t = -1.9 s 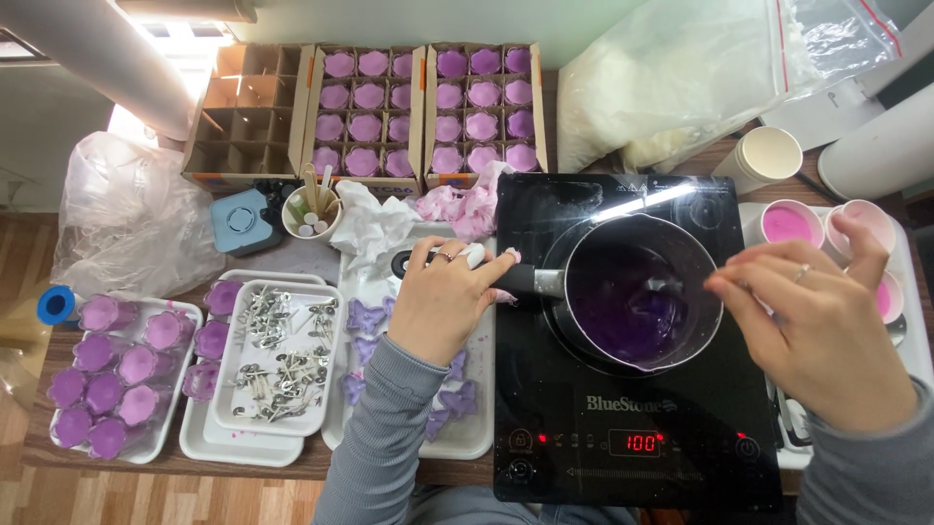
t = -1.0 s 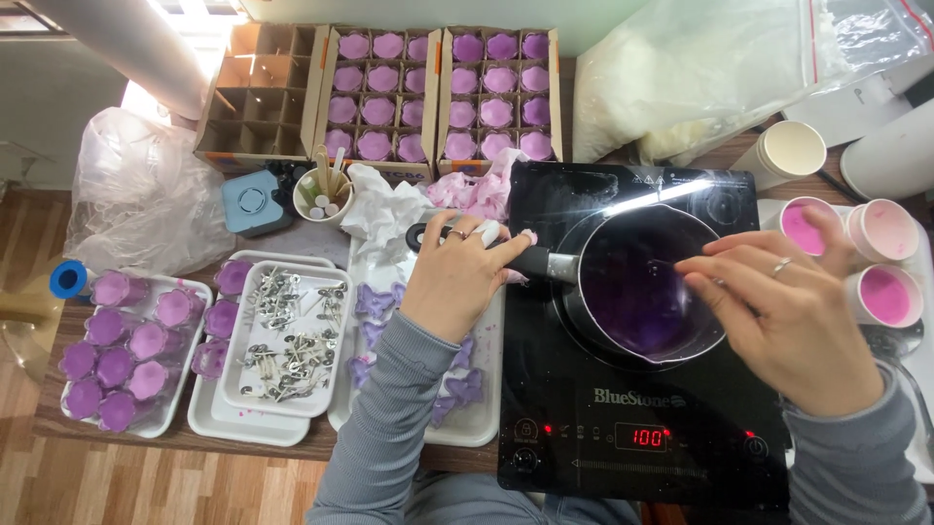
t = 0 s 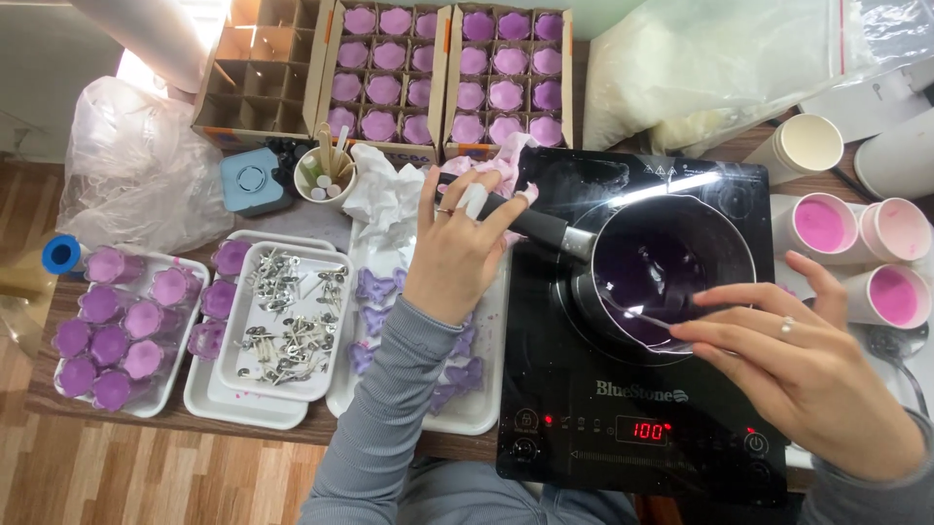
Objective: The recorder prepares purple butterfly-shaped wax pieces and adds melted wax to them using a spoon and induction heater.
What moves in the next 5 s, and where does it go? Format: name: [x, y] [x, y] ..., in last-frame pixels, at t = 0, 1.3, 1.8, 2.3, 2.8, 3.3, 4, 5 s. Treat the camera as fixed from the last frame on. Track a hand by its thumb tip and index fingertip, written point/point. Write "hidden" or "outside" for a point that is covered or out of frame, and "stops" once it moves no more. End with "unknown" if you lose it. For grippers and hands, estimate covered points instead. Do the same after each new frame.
long metal spoon: [679, 328] [726, 315] [726, 321] [724, 323] [706, 318] [648, 320] [678, 307] [707, 305]
clear butterfly-shaped mold: hidden hidden hidden hidden [489, 288] [515, 312] [581, 338] [579, 343]
left hand: [504, 239]/[526, 196] [472, 283]/[455, 247] [481, 281]/[483, 231] [486, 280]/[467, 235] [496, 303]/[476, 255] [518, 334]/[494, 283] [583, 366]/[573, 306] [585, 371]/[549, 353]
right hand: [699, 354]/[682, 335] [804, 355]/[786, 349] [801, 359]/[785, 351] [804, 345]/[785, 337] [749, 344]/[747, 348] [634, 345]/[659, 340] [690, 327]/[704, 320] [794, 321]/[778, 320]

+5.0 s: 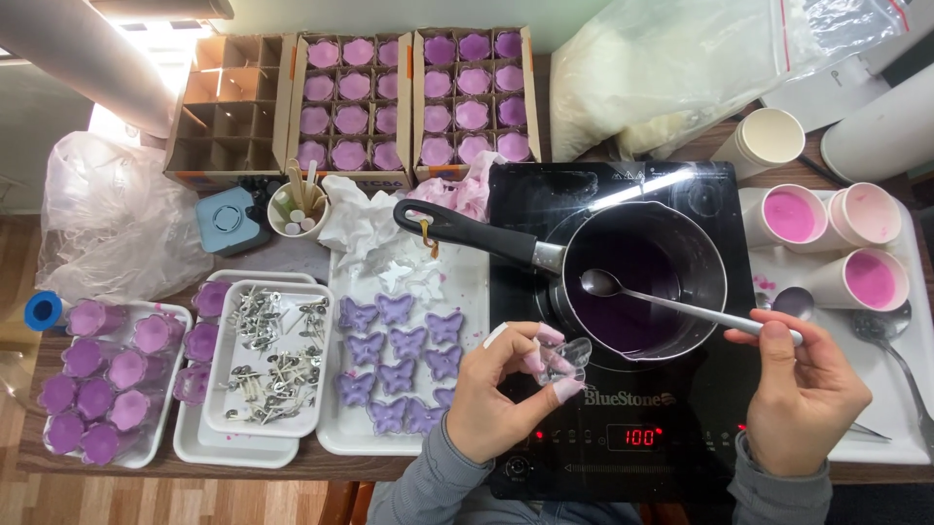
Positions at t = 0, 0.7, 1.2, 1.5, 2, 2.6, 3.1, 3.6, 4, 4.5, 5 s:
long metal spoon: [689, 309] [671, 324] [689, 314] [721, 307] [744, 312] [739, 343] [740, 317] [722, 298] [687, 315] [685, 313] [744, 308]
clear butterfly-shaped mold: [563, 359] [560, 344] [565, 340] [575, 328] [593, 313] [595, 311] [588, 317] [564, 324] [553, 324] [560, 324] [594, 313]
left hand: [571, 386]/[536, 371] [564, 380]/[529, 317] [562, 369]/[540, 307] [573, 361]/[545, 298] [599, 346]/[570, 283] [597, 349]/[574, 284] [591, 353]/[565, 289] [568, 361]/[537, 302] [559, 361]/[527, 304] [560, 361]/[531, 306] [598, 347]/[572, 284]
right hand: [773, 320]/[758, 319] [745, 337]/[731, 334] [797, 349]/[786, 341] [840, 349]/[822, 347] [888, 357]/[867, 356] [878, 384]/[852, 376] [880, 379]/[850, 372] [821, 327]/[783, 318] [766, 318]/[738, 320] [788, 330]/[757, 330] [885, 334]/[845, 343]

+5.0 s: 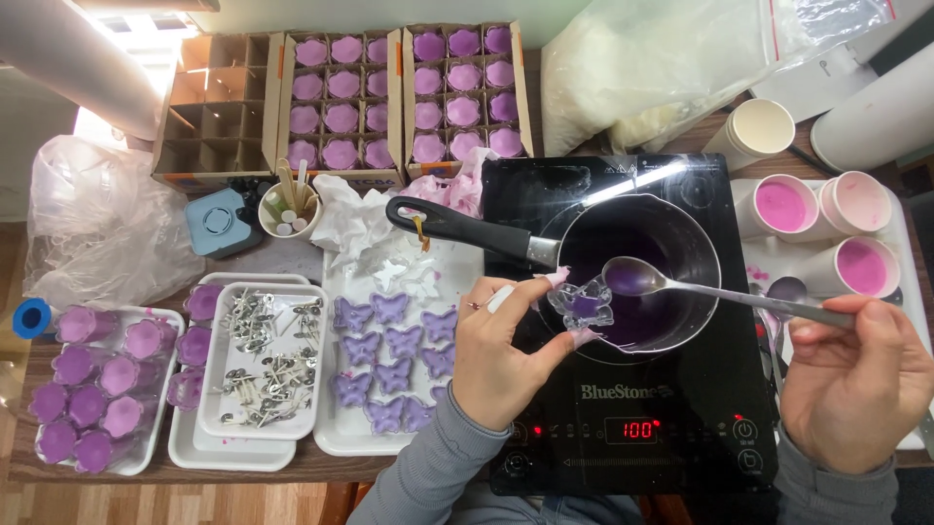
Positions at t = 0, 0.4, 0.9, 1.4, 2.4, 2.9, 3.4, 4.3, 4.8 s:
long metal spoon: [733, 296] [724, 319] [735, 330] [716, 285] [680, 301] [738, 287] [718, 309] [709, 285] [666, 345]
clear butterfly-shaped mold: [582, 305] [585, 300] [583, 306] [565, 300] [560, 302] [580, 299] [591, 299] [577, 295] [571, 299]
left hand: [587, 338]/[560, 277] [588, 337]/[560, 274] [583, 341]/[560, 282] [567, 340]/[537, 284] [566, 338]/[533, 283] [585, 336]/[555, 279] [595, 336]/[567, 273] [582, 334]/[550, 275] [576, 337]/[541, 281]
right hand: [870, 317]/[832, 327] [877, 354]/[833, 345] [905, 377]/[842, 366] [819, 308]/[785, 307] [786, 308]/[754, 313] [867, 311]/[833, 328] [859, 337]/[819, 339] [809, 287]/[784, 293] [714, 361]/[713, 349]

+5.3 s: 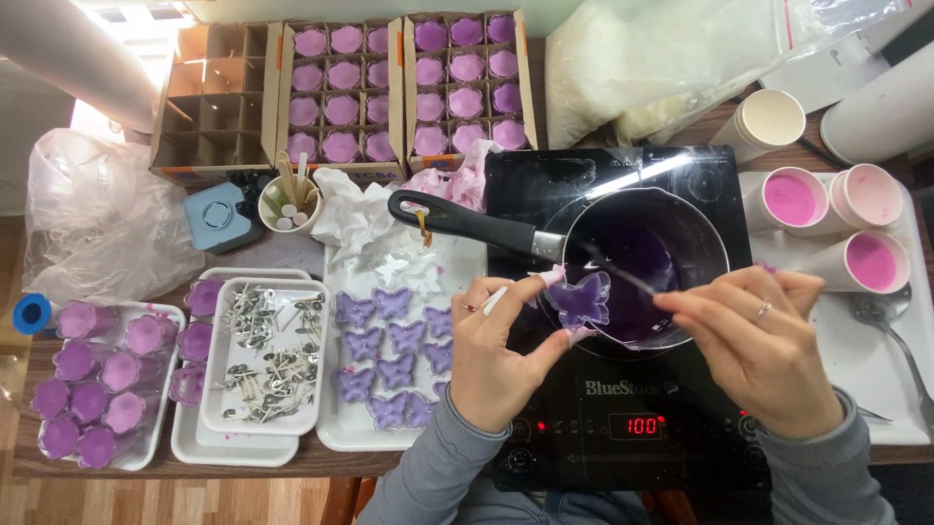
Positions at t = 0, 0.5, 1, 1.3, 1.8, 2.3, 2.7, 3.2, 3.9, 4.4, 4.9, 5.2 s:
long metal spoon: [642, 286] [721, 276] [672, 305] [680, 295] [750, 264] [741, 291] [737, 319] [764, 266] [673, 310] [690, 296] [750, 269] [744, 284]
clear butterfly-shaped mold: [579, 299] [577, 300] [567, 296] [565, 293] [590, 285] [606, 286] [606, 287] [597, 288] [573, 287] [574, 288] [599, 295] [607, 294]
left hand: [575, 336]/[553, 277] [582, 342]/[552, 279] [572, 335]/[546, 271] [568, 329]/[536, 272] [594, 324]/[564, 263] [613, 322]/[588, 257] [610, 322]/[584, 257] [597, 328]/[572, 264] [572, 325]/[544, 267] [576, 327]/[547, 269] [604, 334]/[572, 273] [615, 334]/[584, 271]
right hand: [671, 318]/[665, 301] [784, 270]/[768, 281] [750, 291]/[725, 298] [775, 296]/[748, 297] [887, 296]/[855, 304] [887, 312]/[843, 311] [933, 359]/[863, 356] [913, 316]/[867, 313] [752, 294]/[729, 303] [790, 294]/[762, 297] [881, 295]/[847, 304] [883, 304]/[845, 312]

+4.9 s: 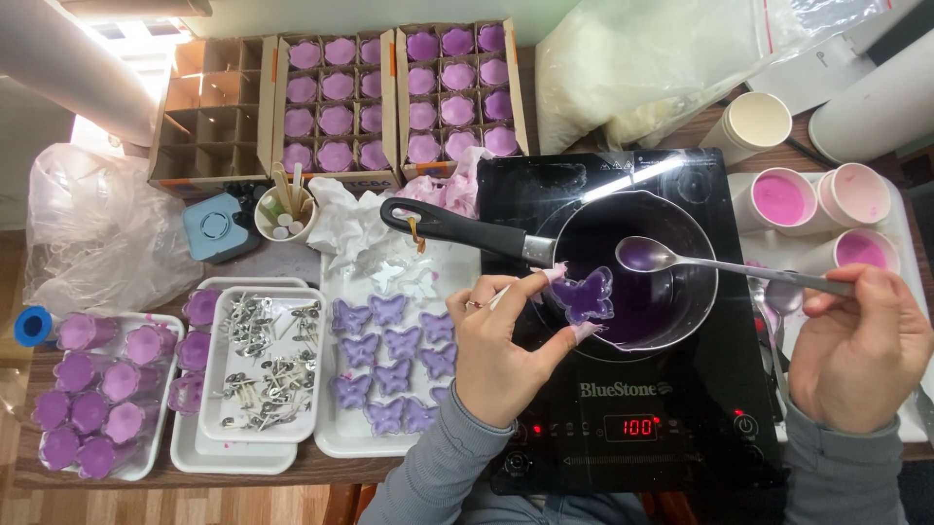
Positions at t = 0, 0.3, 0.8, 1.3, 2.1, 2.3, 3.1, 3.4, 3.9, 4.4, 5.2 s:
long metal spoon: [737, 268] [731, 283] [717, 321] [744, 276] [665, 306] [676, 297] [749, 270] [729, 292] [719, 324] [744, 294] [668, 310]
right hand: [865, 291]/[833, 301] [866, 300]/[830, 308] [899, 356]/[842, 353] [886, 322]/[841, 320] [743, 290]/[719, 294] [765, 287]/[739, 295] [894, 296]/[855, 300] [870, 289]/[835, 307] [917, 366]/[854, 353] [909, 324]/[857, 325] [743, 292]/[716, 304]

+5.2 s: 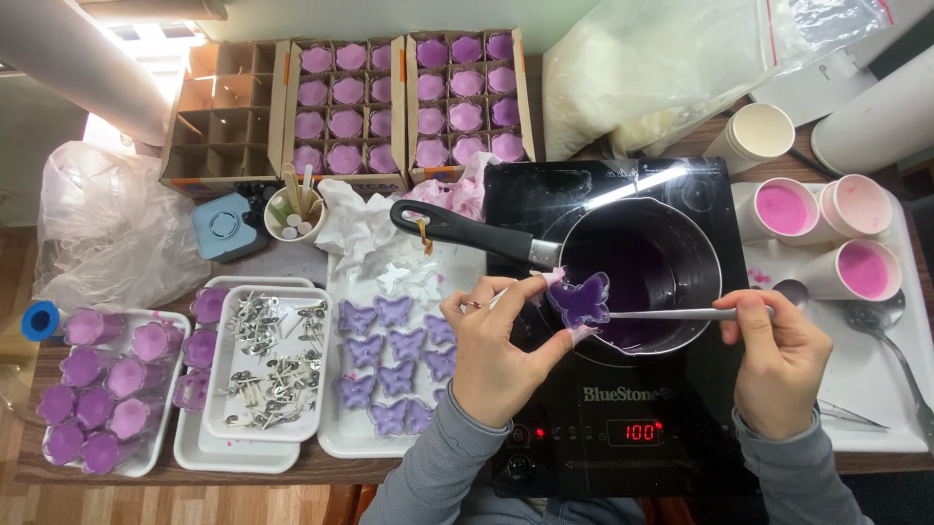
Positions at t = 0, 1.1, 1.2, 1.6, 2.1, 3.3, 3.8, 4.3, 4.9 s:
long metal spoon: [671, 314] [724, 292] [717, 296] [710, 323] [746, 286] [697, 282] [728, 272] [698, 319] [746, 289]
right hand: [746, 297]/[719, 309] [859, 290]/[829, 303] [856, 293]/[818, 308] [907, 367]/[841, 362] [896, 330]/[855, 330] [811, 287]/[784, 292] [872, 274]/[834, 291] [879, 356]/[826, 333] [911, 340]/[853, 340]

